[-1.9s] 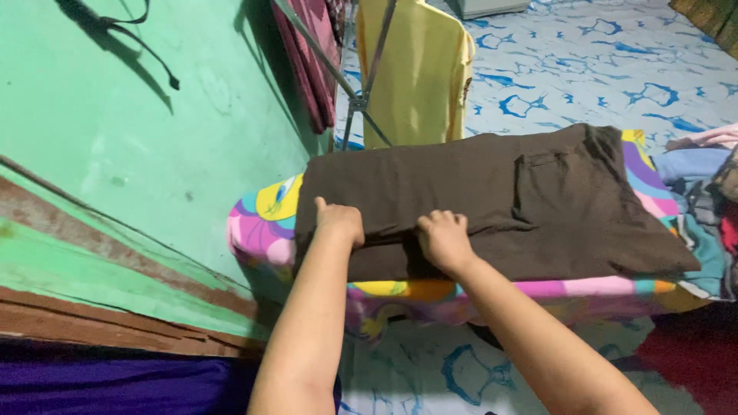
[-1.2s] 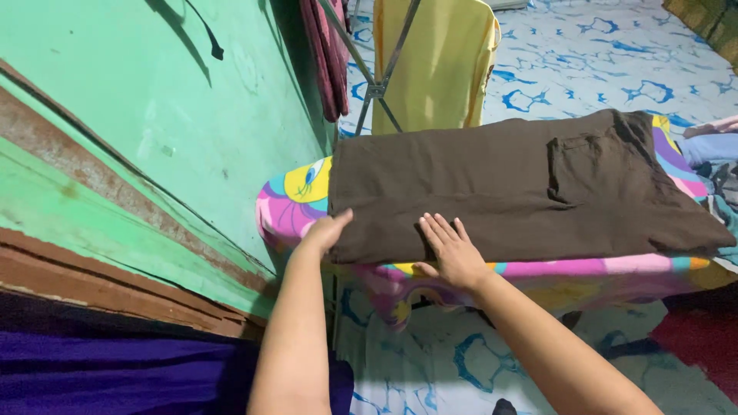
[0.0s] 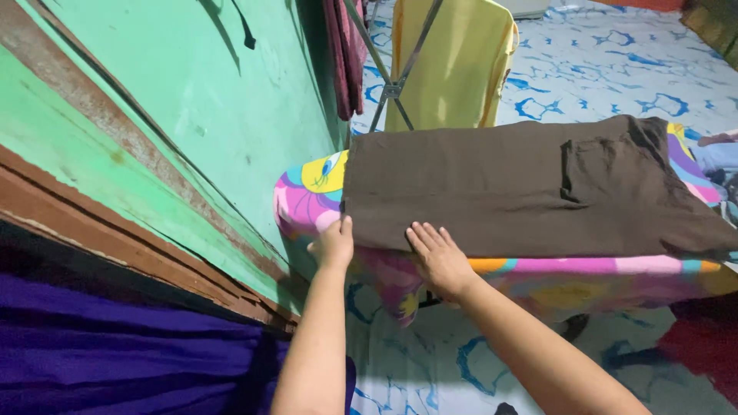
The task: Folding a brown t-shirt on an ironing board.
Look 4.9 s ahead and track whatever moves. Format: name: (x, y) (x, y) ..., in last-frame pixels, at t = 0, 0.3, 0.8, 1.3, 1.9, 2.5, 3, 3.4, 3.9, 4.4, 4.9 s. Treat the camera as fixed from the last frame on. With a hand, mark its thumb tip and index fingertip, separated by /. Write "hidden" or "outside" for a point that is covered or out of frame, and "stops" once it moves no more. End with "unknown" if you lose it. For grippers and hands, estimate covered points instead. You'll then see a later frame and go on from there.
left hand: (348, 218)/(344, 222) (343, 203)/(339, 217) (355, 212)/(348, 219) (351, 229)/(348, 209) (429, 217)/(426, 204) (460, 230)/(452, 207) (411, 214)/(391, 196) (443, 213)/(430, 191) (582, 213)/(571, 188) (611, 224)/(592, 190) (634, 245)/(612, 195)
right hand: (417, 260)/(408, 230) (487, 241)/(474, 210) (465, 256)/(467, 229) (425, 252)/(425, 222) (433, 239)/(437, 213) (475, 235)/(483, 209) (487, 227)/(499, 201) (538, 232)/(545, 203) (630, 230)/(637, 201) (694, 207)/(716, 205) (700, 239)/(698, 236)

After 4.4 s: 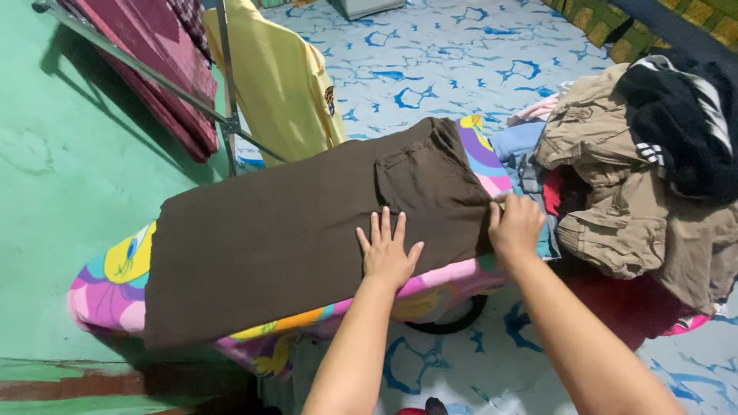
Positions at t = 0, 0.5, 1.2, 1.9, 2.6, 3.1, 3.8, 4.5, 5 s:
brown t-shirt: (323, 233) (326, 234) (329, 236) (330, 235) (326, 218) (330, 226) (332, 229) (334, 232) (329, 240)
left hand: (420, 244)/(400, 212) (435, 265)/(412, 217) (435, 259)/(424, 227) (416, 214)/(396, 189) (415, 212)/(392, 184) (397, 180)/(378, 176) (387, 167)/(386, 171) (403, 209)/(387, 208) (403, 218)/(390, 215)
right hand: (489, 208)/(506, 201) (503, 235)/(506, 229) (511, 213)/(519, 206) (478, 162)/(484, 152) (445, 158)/(447, 138) (452, 159)/(463, 141) (462, 149)/(468, 143) (486, 201)/(497, 192) (484, 204)/(506, 195)

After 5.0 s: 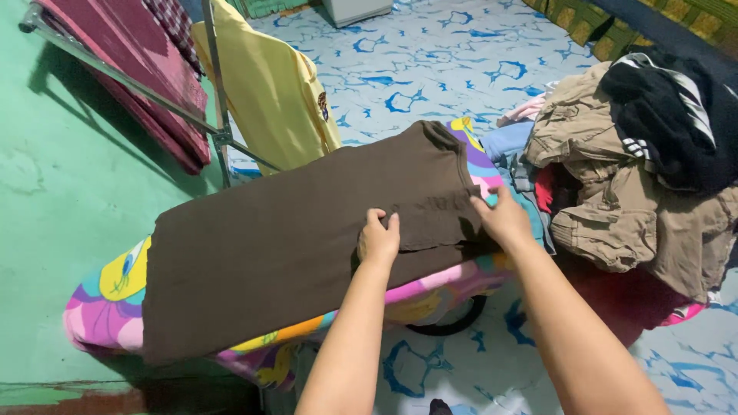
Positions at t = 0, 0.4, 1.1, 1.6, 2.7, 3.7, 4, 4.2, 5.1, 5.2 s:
left hand: (394, 217)/(381, 215) (398, 223)/(386, 200) (388, 211)/(372, 197) (378, 200)/(365, 199) (279, 281)/(269, 257) (204, 261)/(192, 242) (222, 244)/(216, 225) (201, 230)/(188, 216) (277, 195)/(268, 179) (320, 193)/(312, 173)
right hand: (474, 200)/(496, 190) (477, 198)/(474, 177) (424, 223)/(435, 191) (418, 228)/(443, 189) (318, 274)/(325, 240) (281, 247)/(283, 220) (242, 246)/(245, 217) (245, 232)/(245, 208) (351, 173)/(364, 152) (335, 188)/(347, 162)

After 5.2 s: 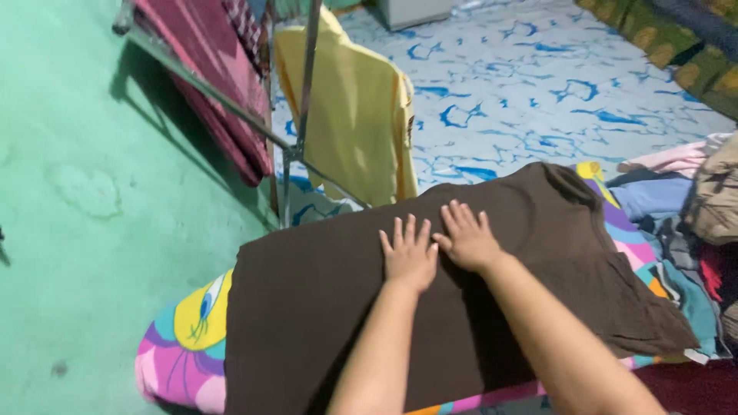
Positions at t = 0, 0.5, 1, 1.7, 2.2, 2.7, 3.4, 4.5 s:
brown t-shirt: (438, 300) (438, 300) (443, 295) (423, 308) (423, 308) (418, 309) (419, 311) (447, 309)
left hand: (429, 243)/(418, 218) (469, 244)/(458, 218) (541, 238)/(527, 211) (565, 252)/(550, 228) (589, 331)/(578, 296) (559, 327)/(522, 315) (568, 322)/(543, 289) (642, 386)/(636, 328)
right hand: (442, 235)/(454, 204) (520, 236)/(527, 210) (593, 207)/(611, 192) (582, 265)/(589, 231) (607, 321)/(612, 283) (594, 350)/(596, 312) (633, 311)/(638, 287) (706, 335)/(736, 331)

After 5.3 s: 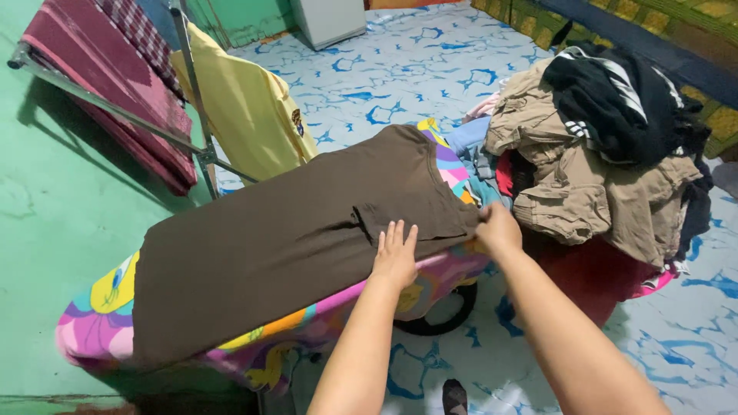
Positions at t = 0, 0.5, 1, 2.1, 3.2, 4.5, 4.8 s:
brown t-shirt: (303, 242) (310, 241) (310, 241) (310, 241) (311, 232) (321, 246) (318, 245)
left hand: (400, 259)/(411, 223) (389, 254)/(369, 222) (358, 263)/(339, 241) (337, 183)/(323, 169) (298, 151)/(294, 153) (334, 158)/(328, 167) (340, 173)/(332, 177)
right hand: (477, 221)/(485, 215) (413, 248)/(415, 215) (392, 276)/(372, 257) (406, 155)/(414, 134) (385, 125)/(399, 124) (398, 129)/(409, 133) (406, 153)/(410, 148)

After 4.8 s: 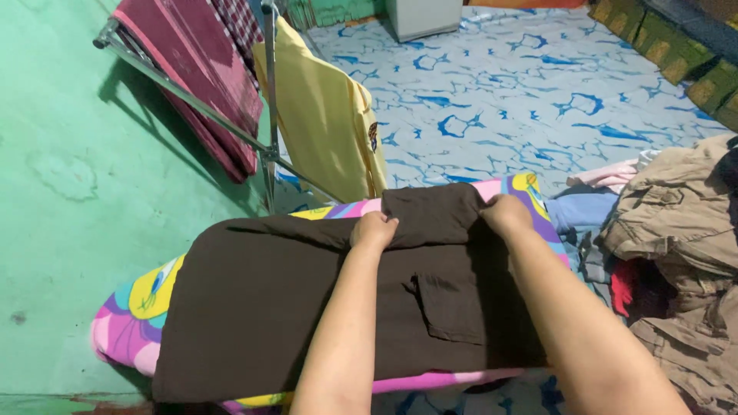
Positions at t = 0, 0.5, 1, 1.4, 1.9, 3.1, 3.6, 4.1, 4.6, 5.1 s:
brown t-shirt: (352, 300) (354, 307) (349, 323) (347, 324) (347, 319) (342, 299) (345, 298) (342, 299) (338, 296) (337, 304)
left hand: (396, 222)/(387, 223) (406, 244)/(391, 254) (406, 280)/(400, 267) (404, 291)/(408, 269) (415, 275)/(421, 273) (380, 217)/(372, 217) (392, 215)/(385, 214) (387, 207)/(380, 209) (395, 196)/(383, 208) (410, 243)/(411, 233)
right hand: (482, 213)/(488, 207) (516, 235)/(513, 235) (523, 269)/(529, 271) (520, 282)/(518, 281) (518, 254)/(521, 255) (499, 205)/(518, 196) (500, 201)/(516, 192) (496, 203)/(498, 197) (474, 196)/(477, 191) (500, 222)/(497, 204)

